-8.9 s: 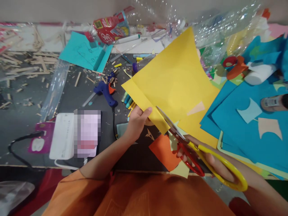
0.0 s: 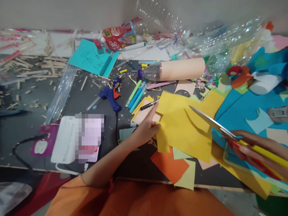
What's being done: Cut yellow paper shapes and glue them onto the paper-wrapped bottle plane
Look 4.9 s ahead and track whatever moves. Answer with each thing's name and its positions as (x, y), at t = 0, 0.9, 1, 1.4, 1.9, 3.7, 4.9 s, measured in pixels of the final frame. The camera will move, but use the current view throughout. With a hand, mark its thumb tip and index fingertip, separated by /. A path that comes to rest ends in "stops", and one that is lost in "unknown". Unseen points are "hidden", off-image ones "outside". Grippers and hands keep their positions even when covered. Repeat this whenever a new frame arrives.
scissors with red and yellow handles: (234, 138) (222, 124) (219, 123) (212, 121) (208, 109) stops
large yellow paper sheet: (185, 124) (180, 105) stops
small yellow paper strip: (163, 138) (165, 154) (165, 154) (166, 146) (167, 136) (158, 120) hidden
paper-wrapped bottle with purple cap: (174, 70) (174, 70) (174, 70) (174, 70) (174, 70) (206, 119) (212, 123)
left hand: (164, 124)/(163, 105) (161, 136)/(174, 119) (162, 137)/(177, 120) (161, 121)/(163, 110) (169, 124)/(163, 107) (163, 120)/(158, 106) (162, 120)/(157, 127)
right hand: (229, 142)/(221, 138) (216, 127)/(222, 122) (214, 128)/(220, 122) (210, 129)/(216, 119) (165, 128)/(172, 130) (219, 133)/(220, 115) (176, 120)/(169, 115)

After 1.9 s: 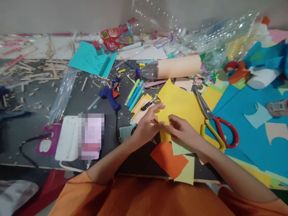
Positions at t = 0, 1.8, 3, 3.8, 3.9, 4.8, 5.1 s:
small yellow paper strip: (165, 133) (156, 117) hidden (159, 118) (159, 119) hidden hidden
paper-wrapped bottle with purple cap: (171, 68) (203, 115) (207, 117) (208, 119) (209, 119) (212, 119) (215, 119)
left hand: (167, 121)/(161, 104) (160, 117)/(156, 104) (160, 117)/(155, 124) (164, 119)/(156, 126) (167, 123)/(156, 126) (151, 107)/(145, 121) (155, 93)/(150, 80)
right hand: (163, 124)/(170, 127) (216, 128)/(217, 111) (173, 116)/(167, 112) (175, 120)/(169, 113) (175, 120)/(169, 114) (178, 119)/(173, 108) (179, 117)/(176, 108)

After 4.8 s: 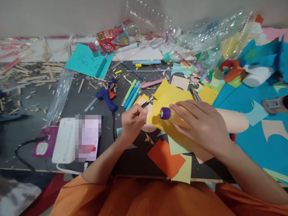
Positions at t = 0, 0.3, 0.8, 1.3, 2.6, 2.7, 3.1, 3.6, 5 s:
small yellow paper strip: hidden hidden hidden hidden (155, 114) (155, 113) (156, 108) (154, 114) (155, 113)
paper-wrapped bottle with purple cap: (206, 118) (210, 118) (206, 90) (220, 102) (209, 103) (209, 103) (208, 104) (199, 104) (201, 105)
left hand: (147, 107)/(142, 121) (150, 94)/(145, 80) (157, 106)/(154, 104) (156, 113)/(154, 109) (157, 114)/(152, 115) (157, 116)/(156, 114) (155, 113)/(159, 107) (163, 121)/(159, 109) (164, 121)/(160, 109)
right hand: (174, 118)/(169, 108) (175, 117)/(172, 107) (163, 133)/(162, 130) (191, 109)/(182, 99) (185, 112)/(178, 102) (184, 113)/(178, 100) (185, 110)/(176, 97) (183, 113)/(172, 102) (185, 116)/(179, 102)

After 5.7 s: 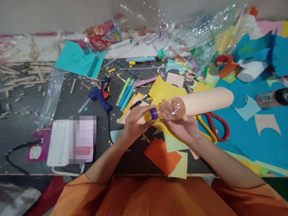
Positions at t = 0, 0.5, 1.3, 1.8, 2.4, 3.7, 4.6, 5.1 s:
small yellow paper strip: (148, 114) (148, 115) (148, 112) (149, 111) (152, 107) stops
left hand: (158, 121)/(156, 107) (158, 121)/(155, 110) (154, 117)/(152, 108) (157, 117)/(153, 107) (151, 112)/(146, 113) (151, 112)/(144, 110) (152, 112)/(146, 110) (152, 113)/(150, 109)
right hand: (178, 117)/(174, 101) (177, 115)/(171, 102) (155, 116)/(152, 103) (157, 116)/(156, 108) (159, 114)/(157, 107) (160, 111)/(156, 106) (161, 109)/(157, 105) (160, 108)/(156, 106)

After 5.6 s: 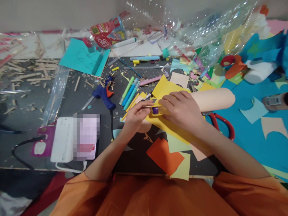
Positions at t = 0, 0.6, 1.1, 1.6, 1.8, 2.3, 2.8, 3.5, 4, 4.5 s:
small yellow paper strip: (156, 105) (156, 107) (156, 105) (155, 104) (156, 102) (156, 103) (156, 104) (155, 106) (155, 105) (149, 111)
paper-wrapped bottle with purple cap: (196, 103) (195, 103) (197, 103) (197, 105) (198, 104) (198, 104) (197, 105) (197, 105) (198, 101) (207, 71)
left hand: (152, 110)/(153, 107) (151, 109)/(153, 110) (154, 111)/(150, 106) (155, 111)/(149, 107) (156, 112)/(150, 106) (156, 113)/(150, 106) (157, 114)/(148, 109) (155, 109)/(153, 106) (153, 110)/(151, 108) (148, 107)/(145, 103)
right hand: (164, 108)/(160, 105) (163, 108)/(160, 107) (163, 108)/(161, 105) (163, 108)/(161, 104) (165, 107)/(161, 103) (164, 107)/(160, 105) (163, 106)/(160, 105) (163, 108)/(160, 107) (165, 108)/(162, 104) (171, 95)/(164, 91)

